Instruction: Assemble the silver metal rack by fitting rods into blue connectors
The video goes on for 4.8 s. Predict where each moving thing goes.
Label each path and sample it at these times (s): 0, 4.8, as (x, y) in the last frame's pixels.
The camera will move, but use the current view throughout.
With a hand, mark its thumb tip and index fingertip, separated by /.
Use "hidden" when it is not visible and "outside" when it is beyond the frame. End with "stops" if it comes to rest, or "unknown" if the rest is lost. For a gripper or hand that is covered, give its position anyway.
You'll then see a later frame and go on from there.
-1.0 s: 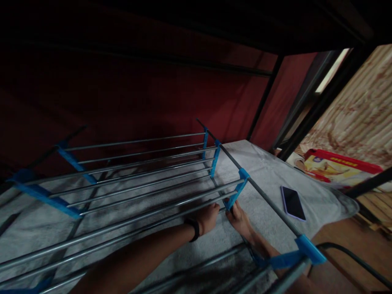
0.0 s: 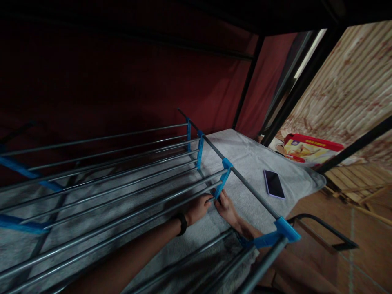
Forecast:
silver metal rod: (138, 237) (153, 241)
metal rack with blue connectors: (141, 196) (164, 193)
left hand: (211, 203)/(215, 198) outside
right hand: (217, 201)/(212, 195) outside

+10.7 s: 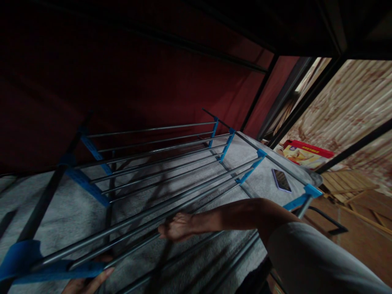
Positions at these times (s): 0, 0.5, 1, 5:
right hand: (161, 240)/(162, 235) (164, 239)/(165, 237) (166, 237)/(169, 232) (165, 237)/(170, 234)

